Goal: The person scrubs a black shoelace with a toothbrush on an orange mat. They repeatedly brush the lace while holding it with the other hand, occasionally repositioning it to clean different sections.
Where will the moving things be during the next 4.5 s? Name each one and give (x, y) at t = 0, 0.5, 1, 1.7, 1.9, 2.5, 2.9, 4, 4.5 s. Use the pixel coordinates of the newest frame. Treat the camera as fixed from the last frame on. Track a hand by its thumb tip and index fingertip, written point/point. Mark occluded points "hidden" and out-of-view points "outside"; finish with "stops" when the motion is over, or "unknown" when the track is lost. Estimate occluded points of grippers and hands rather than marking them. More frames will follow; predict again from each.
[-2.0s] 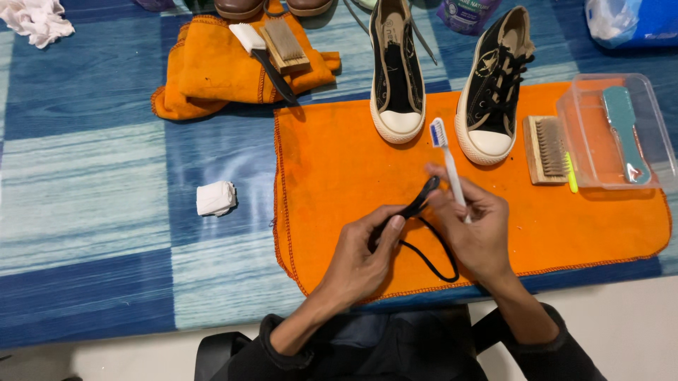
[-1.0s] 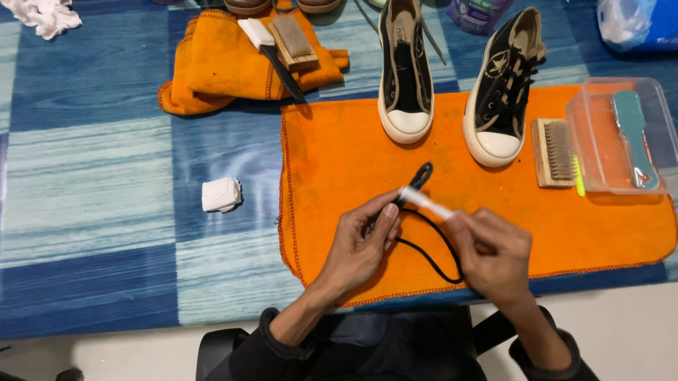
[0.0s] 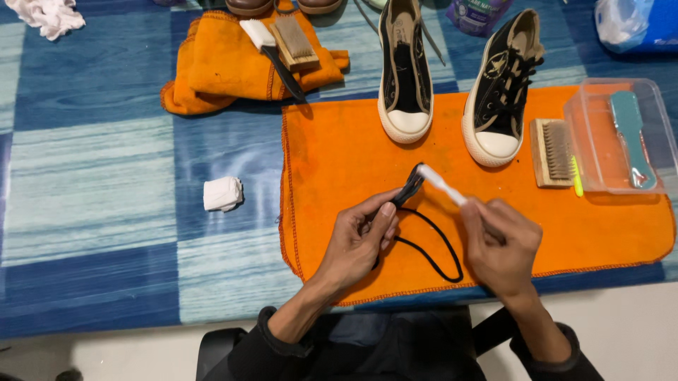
black shoelace: (405, 197) (403, 200) (413, 206) (411, 200) (409, 199) (416, 188) (401, 199) (411, 197) (412, 209)
white toothbrush: (453, 194) (439, 204) (444, 175) (486, 153) (482, 209) (434, 223) (439, 208) (468, 188) (443, 183)
left hand: (390, 208)/(406, 189) (392, 208)/(408, 188) (408, 217)/(420, 202) (401, 213)/(411, 205) (397, 210)/(408, 212) (392, 208)/(409, 199) (388, 207)/(402, 194) (393, 207)/(411, 192) (406, 208)/(422, 191)
right hand: (468, 202)/(460, 194) (450, 211)/(442, 208) (418, 197)/(428, 212) (471, 175)/(455, 177) (486, 223)/(483, 253) (443, 242)/(440, 229) (443, 219)/(441, 214) (432, 215)/(447, 183) (422, 197)/(423, 203)

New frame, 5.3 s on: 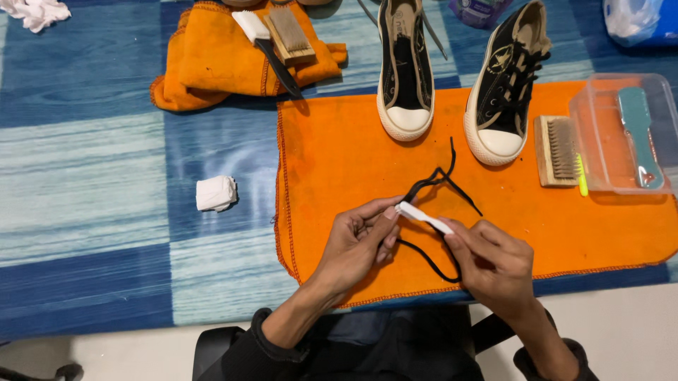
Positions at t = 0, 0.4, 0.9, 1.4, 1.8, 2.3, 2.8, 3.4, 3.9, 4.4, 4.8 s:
black shoelace: (414, 192) (411, 191) (412, 195) (416, 189) (419, 184) (415, 218) (409, 210) (404, 226) (404, 230) (407, 229) (411, 210)
white toothbrush: (436, 224) (436, 219) (431, 222) (437, 219) (436, 212) (440, 196) (439, 209) (433, 219) (444, 203) (447, 195) (449, 217)
left hand: (395, 211)/(413, 200) (396, 211)/(410, 196) (395, 212)/(411, 194) (392, 210)/(409, 194) (390, 209)/(408, 194) (409, 224)/(430, 220) (413, 219)/(431, 224) (404, 207)/(422, 202) (399, 207)/(421, 207) (404, 210)/(423, 212) (414, 216)/(425, 209)
right hand: (448, 235)/(445, 215) (443, 225)/(443, 220) (433, 229)/(432, 219) (440, 225)/(441, 221) (439, 221)/(439, 211) (421, 211)/(421, 204) (420, 218)/(406, 218) (440, 222)/(431, 209) (453, 208)/(446, 199) (455, 202)/(446, 193) (411, 242)/(429, 250)

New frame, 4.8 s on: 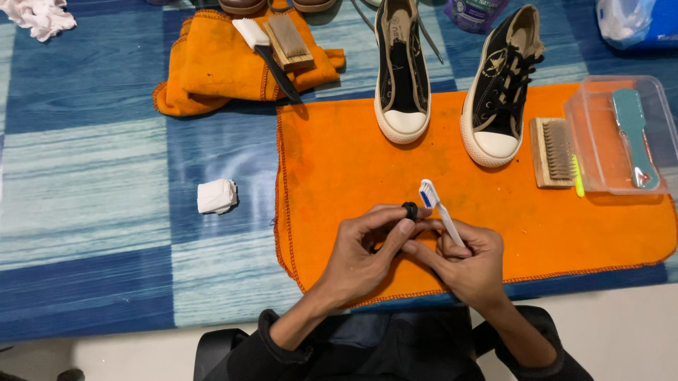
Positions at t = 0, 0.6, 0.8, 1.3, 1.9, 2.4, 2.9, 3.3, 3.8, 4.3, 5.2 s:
black shoelace: (409, 213) (409, 225) (407, 225) (402, 225) (408, 229) (403, 240) (402, 239) (393, 224) (401, 219) (397, 224) (413, 218)
white toothbrush: (446, 219) (442, 222) (446, 225) (442, 236) (462, 213) (435, 231) (433, 229) (451, 214) (437, 232) (478, 199) (479, 161)
left hand: (411, 218)/(422, 211) (394, 222)/(418, 209) (401, 224)/(421, 212) (408, 219)/(412, 202) (423, 234)/(414, 209) (417, 243)/(422, 209) (399, 229)/(420, 194) (405, 224)/(413, 193) (410, 240)/(425, 194) (410, 238)/(424, 191) (410, 228)/(416, 195)
right hand: (410, 244)/(427, 252) (410, 238)/(413, 235) (407, 241)/(414, 229) (409, 253)/(407, 243) (468, 218)/(455, 213) (443, 235)/(435, 226) (441, 232)/(434, 222) (460, 221)/(449, 211) (450, 240)/(445, 227) (484, 213)/(474, 200) (440, 189)/(442, 185)

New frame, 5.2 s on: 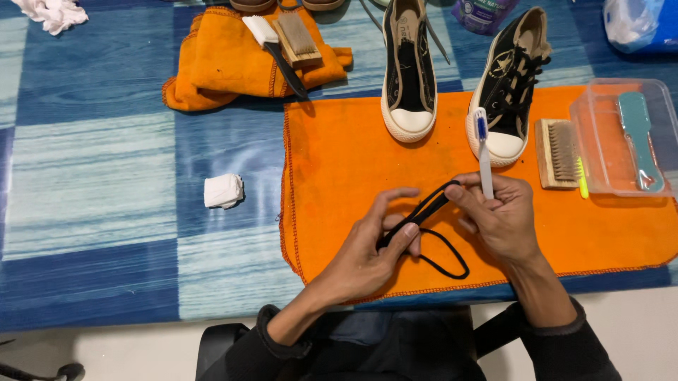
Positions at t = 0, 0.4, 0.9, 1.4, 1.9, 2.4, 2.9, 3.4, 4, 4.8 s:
black shoelace: (417, 217) (423, 216) (396, 197) (400, 204) (393, 204) (404, 200) (405, 197) (411, 211) (434, 214) (405, 206)
white toothbrush: (484, 161) (486, 153) (428, 220) (445, 194) (438, 209) (431, 220) (436, 220) (459, 177) (460, 172) (439, 207)
left hand: (415, 226)/(421, 194) (411, 225)/(435, 240) (390, 206)/(415, 200) (390, 211)/(409, 199) (385, 206)/(404, 191) (393, 215)/(412, 194) (387, 215)/(407, 191) (399, 220)/(421, 201) (425, 205)/(442, 234) (394, 205)/(418, 201)
right hand: (445, 189)/(447, 185) (452, 182)/(451, 179) (439, 229)/(431, 215) (455, 206)/(447, 196) (448, 219)/(441, 208) (442, 226)/(435, 214) (449, 228)/(446, 217) (449, 203)/(439, 193) (431, 182)/(426, 195) (448, 216)/(442, 209)

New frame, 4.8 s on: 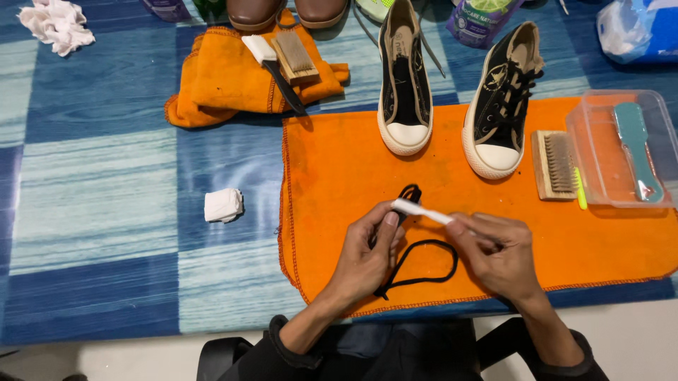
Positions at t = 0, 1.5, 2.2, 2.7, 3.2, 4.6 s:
black shoelace: (403, 216) (401, 208) (399, 203) (396, 201) (401, 211) (395, 201)
white toothbrush: (436, 217) (447, 206) (434, 223) (437, 221) (442, 217) (432, 223)
left hand: (392, 215)/(416, 210) (391, 214)/(409, 195) stops
right hand: (446, 226)/(439, 218) (455, 213)/(449, 206) (443, 226)/(439, 222) (445, 227)/(442, 226) (456, 218)/(451, 227) (444, 226)/(440, 217)

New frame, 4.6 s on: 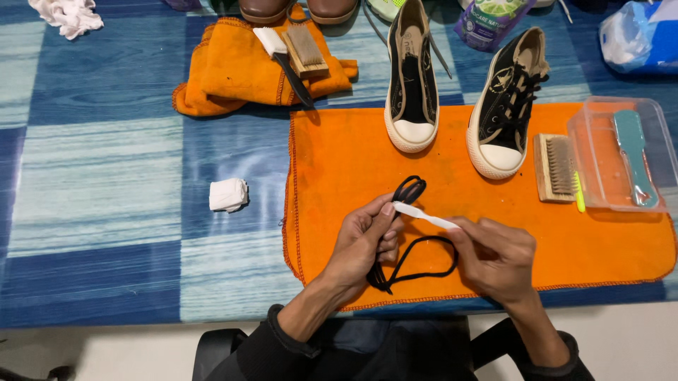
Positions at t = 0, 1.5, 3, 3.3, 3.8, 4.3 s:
white toothbrush: (438, 221) (445, 213) (457, 202) (437, 217) (444, 224) (454, 213)
left hand: (393, 207)/(412, 192) (392, 211)/(415, 207) (390, 208)/(411, 195) (386, 207)/(406, 192) (397, 213)/(415, 196) (396, 213)/(414, 196)
right hand: (449, 224)/(446, 216) (457, 221)/(450, 219) (467, 211)/(461, 205) (447, 222)/(442, 217) (454, 230)/(451, 224) (470, 218)/(465, 214)

